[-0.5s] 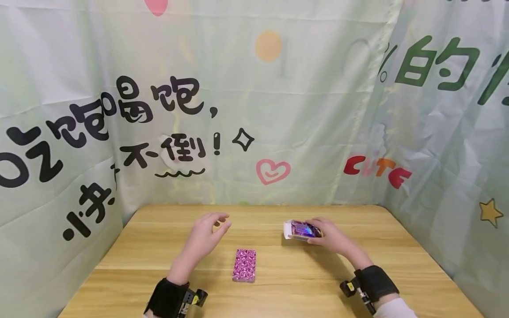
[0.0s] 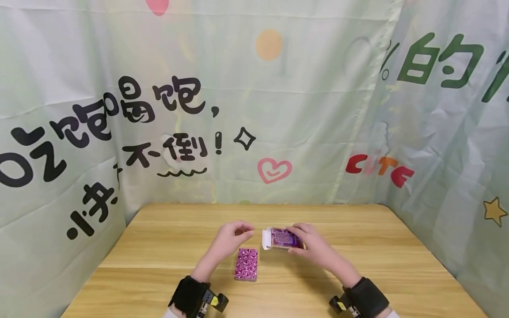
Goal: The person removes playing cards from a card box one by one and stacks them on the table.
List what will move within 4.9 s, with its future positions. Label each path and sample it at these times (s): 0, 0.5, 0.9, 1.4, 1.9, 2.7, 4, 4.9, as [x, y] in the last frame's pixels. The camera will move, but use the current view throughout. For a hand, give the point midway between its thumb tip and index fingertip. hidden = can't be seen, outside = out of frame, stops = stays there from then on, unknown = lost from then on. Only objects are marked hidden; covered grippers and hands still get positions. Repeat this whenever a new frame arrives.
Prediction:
pink patterned playing card: hidden hidden hidden [259, 239] [248, 230] [247, 262] [246, 266] hidden
pink patterned playing card: hidden hidden hidden hidden hidden hidden [259, 236] [247, 254]
left hand: [258, 233] [266, 243] [263, 245] [260, 242] [241, 223] [252, 251] [264, 243] [249, 241]
right hand: [292, 240] [284, 243] [281, 244] [284, 242] [295, 235] [292, 238] [286, 241] [293, 237]

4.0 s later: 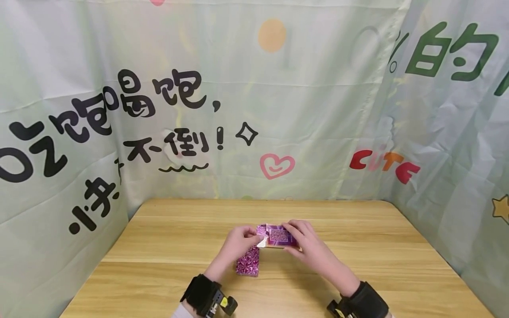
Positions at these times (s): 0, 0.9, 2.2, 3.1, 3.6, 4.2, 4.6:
pink patterned playing card: [261, 232] [249, 250] [247, 261] [247, 261] [247, 261] hidden hidden
pink patterned playing card: hidden hidden hidden [263, 232] [250, 228] [248, 259] [247, 259]
left hand: [266, 239] [251, 237] [268, 237] [263, 235] [245, 219] [252, 245] [249, 248]

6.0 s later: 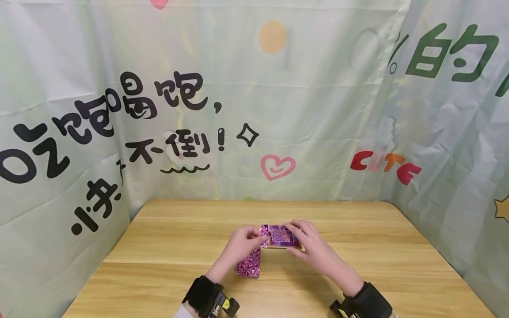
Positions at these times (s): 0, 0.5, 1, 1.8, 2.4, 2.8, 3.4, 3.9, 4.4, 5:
pink patterned playing card: [265, 234] [261, 226] [250, 243] [248, 261] [249, 263] [249, 263] [249, 263] hidden hidden hidden
pink patterned playing card: hidden hidden hidden hidden [268, 233] [265, 232] [256, 223] [249, 255] [248, 261] [249, 262]
left hand: [269, 240] [254, 223] [250, 229] [251, 245] [270, 238] [267, 239] [248, 218] [251, 240] [249, 249] [266, 232]

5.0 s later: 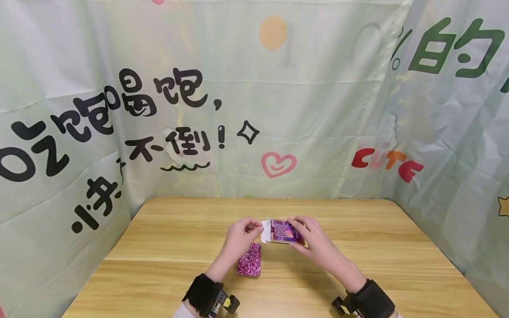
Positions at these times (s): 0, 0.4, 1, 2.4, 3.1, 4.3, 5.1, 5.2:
pink patterned playing card: hidden hidden [265, 228] [248, 258] [249, 263] stops
pink patterned playing card: hidden hidden hidden hidden hidden [264, 225] [249, 237] [251, 246]
left hand: [266, 230] [271, 234] [263, 231] [250, 245] [257, 228] [260, 225] [249, 222] [253, 230]

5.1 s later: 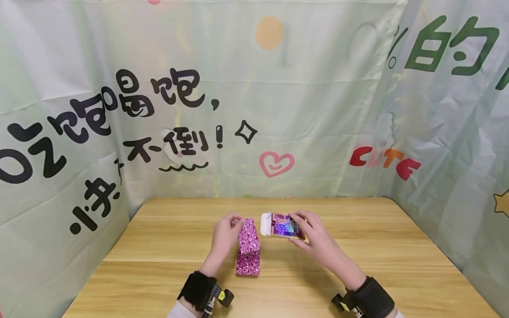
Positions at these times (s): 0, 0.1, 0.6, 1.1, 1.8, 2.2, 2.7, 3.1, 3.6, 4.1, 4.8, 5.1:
pink patterned playing card: [248, 236] [250, 245] [248, 258] [248, 261] [248, 261] [248, 261] [248, 261] [248, 261] hidden hidden hidden hidden
pink patterned playing card: hidden hidden hidden hidden hidden [265, 227] [257, 219] [248, 235] [247, 256] stops
left hand: [247, 221] [252, 230] [251, 245] [253, 227] [271, 232] [266, 231] [248, 215] [248, 221] [251, 242] [250, 243] [268, 228] [271, 230]

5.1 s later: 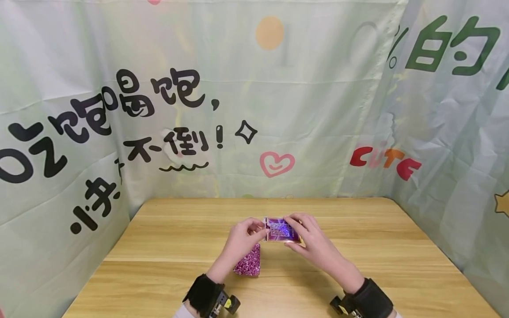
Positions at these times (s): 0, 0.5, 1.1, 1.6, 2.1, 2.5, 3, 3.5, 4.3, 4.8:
pink patterned playing card: hidden [264, 229] [258, 221] [244, 233] [247, 255] [247, 258] stops
pink patterned playing card: hidden hidden hidden hidden hidden hidden hidden [267, 226] [258, 216] [249, 233]
left hand: [271, 230] [267, 231] [250, 216] [245, 219] [252, 244] [251, 246] [259, 221] [271, 230] [248, 213] [248, 219]

